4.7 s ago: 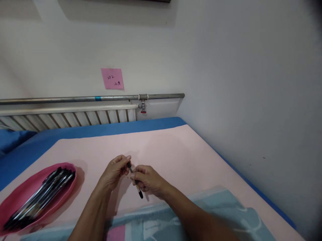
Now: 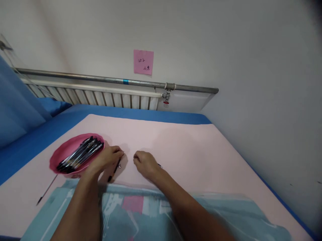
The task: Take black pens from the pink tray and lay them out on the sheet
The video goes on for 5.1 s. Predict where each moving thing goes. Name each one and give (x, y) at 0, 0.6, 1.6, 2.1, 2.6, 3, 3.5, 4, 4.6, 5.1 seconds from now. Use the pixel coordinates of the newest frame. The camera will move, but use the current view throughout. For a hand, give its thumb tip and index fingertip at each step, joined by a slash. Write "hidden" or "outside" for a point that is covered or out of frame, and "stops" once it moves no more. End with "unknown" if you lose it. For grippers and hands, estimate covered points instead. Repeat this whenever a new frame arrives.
clear and black pen cap: (159, 165) (136, 165) (123, 160) (122, 158) (122, 158) (121, 158) (120, 159) (118, 159) hidden hidden
black pen with clear barrel: hidden hidden hidden hidden hidden (93, 144) (96, 144) (99, 141) (124, 155) (130, 162)
clear and black pen cap: hidden hidden hidden hidden hidden (98, 136) (101, 136) (103, 133) (129, 137) (139, 146)
left hand: (123, 152)/(123, 156) (117, 163)/(116, 163) (116, 162)/(118, 162) (105, 142)/(107, 145) (97, 149)/(97, 149) (97, 139)/(95, 140) (101, 139)/(99, 139) (103, 137)/(102, 137) (130, 141)/(130, 143) (140, 150)/(139, 150)
right hand: (136, 158)/(134, 159) (135, 157)/(134, 156) (123, 164)/(123, 160) (130, 158)/(126, 158) (132, 158)/(128, 158) (127, 165)/(121, 164) (125, 165)/(120, 166) (124, 165)/(119, 165) (135, 141)/(129, 144) (142, 137)/(135, 142)

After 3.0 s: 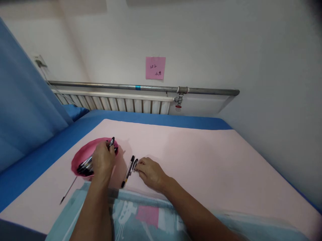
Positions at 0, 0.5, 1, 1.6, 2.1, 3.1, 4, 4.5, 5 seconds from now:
black pen with clear barrel: (108, 149) (111, 149) (114, 147) (138, 163) (144, 170) (131, 162) (118, 196) (120, 195) (121, 196)
clear and black pen cap: (112, 141) (115, 141) (117, 139) (143, 144) (153, 153) hidden hidden hidden hidden
left hand: (112, 145)/(110, 145) (116, 145)/(114, 145) (118, 143)/(116, 142) (144, 148)/(144, 150) (154, 158)/(153, 157) (133, 152)/(138, 149) (119, 183)/(124, 180) (122, 182)/(126, 182) (124, 182)/(129, 184)
right hand: (140, 172)/(134, 171) (138, 172)/(133, 172) (137, 171)/(132, 171) (149, 148)/(142, 150) (156, 143)/(149, 148) (177, 164)/(177, 164) (207, 187)/(204, 187) (204, 187)/(203, 187) (209, 190)/(209, 190)

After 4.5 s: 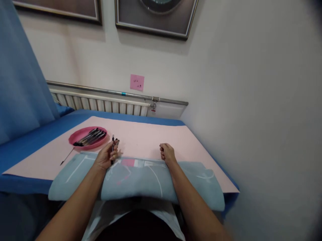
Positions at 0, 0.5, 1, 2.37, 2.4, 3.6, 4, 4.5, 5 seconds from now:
black pen with clear barrel: (113, 149) (114, 149) (114, 149) (116, 150) (117, 148) (134, 130) (134, 133) (138, 130) (138, 130)
small silver pen tip: hidden hidden hidden hidden hidden (134, 121) (129, 124) (124, 127) hidden
left hand: (114, 142)/(117, 142) (116, 142)/(119, 143) (117, 142)/(119, 143) (118, 140)/(121, 141) (118, 139)/(121, 140) (134, 125)/(136, 124) (130, 123)/(133, 123) (121, 126)/(122, 125) (126, 129)/(127, 130)

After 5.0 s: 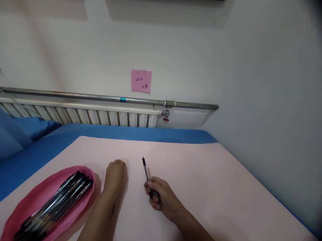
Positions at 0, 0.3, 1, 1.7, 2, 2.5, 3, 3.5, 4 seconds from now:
black pen with clear barrel: (147, 177) (147, 179) (141, 186) (139, 200) (145, 201) (141, 194) (132, 199) (116, 213) (116, 213)
thin black ink refill: hidden hidden hidden (118, 172) (116, 182) (127, 205) (124, 205) (124, 205) (125, 208)
clear and black pen cap: (157, 197) (156, 198) hidden hidden hidden (148, 202) (139, 209) (132, 209) (143, 195)
left hand: (126, 166)/(128, 168) (121, 166)/(123, 165) (134, 165)/(136, 164) (111, 156)/(107, 159) (118, 162)/(111, 166) (133, 177)/(127, 179) (121, 175)/(120, 180) (119, 177)/(118, 183) (135, 174)/(133, 182)
right hand: (148, 182)/(146, 185) (148, 185)/(145, 187) (143, 191)/(140, 194) (146, 206)/(145, 211) (149, 206)/(147, 206) (142, 200)/(142, 198) (133, 206)/(133, 208) (126, 208)/(127, 211) (137, 193)/(136, 194)

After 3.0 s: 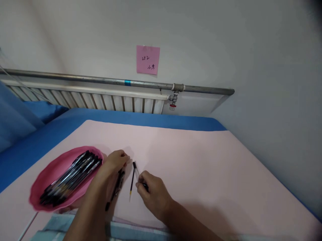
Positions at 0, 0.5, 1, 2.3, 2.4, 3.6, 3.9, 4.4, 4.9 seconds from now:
black pen with clear barrel: (139, 177) (124, 187) stops
clear and black pen cap: (145, 185) (139, 186) (149, 174) hidden hidden hidden hidden hidden hidden
left hand: (128, 157)/(127, 161) (126, 158)/(125, 163) (141, 155)/(139, 163) (122, 163)/(120, 168) (122, 164)/(120, 168) (125, 161)/(129, 158) (126, 160)/(129, 160) (124, 162)/(128, 162) (125, 160)/(126, 160)
right hand: (140, 183)/(140, 185) (133, 184)/(135, 187) (143, 173)/(142, 174) (139, 186)/(135, 184) (140, 185)/(136, 183) (140, 188)/(131, 186) (139, 188)/(131, 186) (139, 188)/(131, 185) (132, 197)/(132, 196)

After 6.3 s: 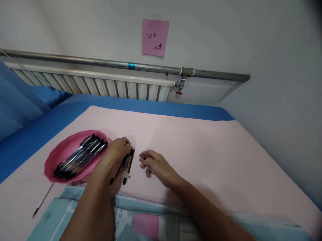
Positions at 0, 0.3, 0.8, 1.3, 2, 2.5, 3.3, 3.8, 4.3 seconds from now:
clear and black pen cap: (147, 165) (148, 155) (143, 161) (134, 163) stops
black pen with clear barrel: hidden hidden hidden hidden hidden hidden (96, 142) (145, 153) (142, 160)
clear and black pen cap: hidden hidden hidden hidden hidden hidden (95, 124) (145, 136) (124, 128)
left hand: (131, 143)/(130, 145) (131, 143)/(130, 145) (130, 143)/(130, 145) (130, 143)/(130, 145) (117, 132)/(120, 133) (89, 141)/(89, 140) (96, 126)/(97, 124) (145, 136)/(143, 137) (125, 127)/(123, 128)
right hand: (144, 160)/(139, 158) (146, 161)/(141, 151) (152, 166)/(139, 157) (138, 169)/(136, 171) (140, 166)/(136, 167) (140, 166)/(137, 168) (141, 164)/(137, 166) (143, 156)/(140, 160) (141, 162)/(141, 168)

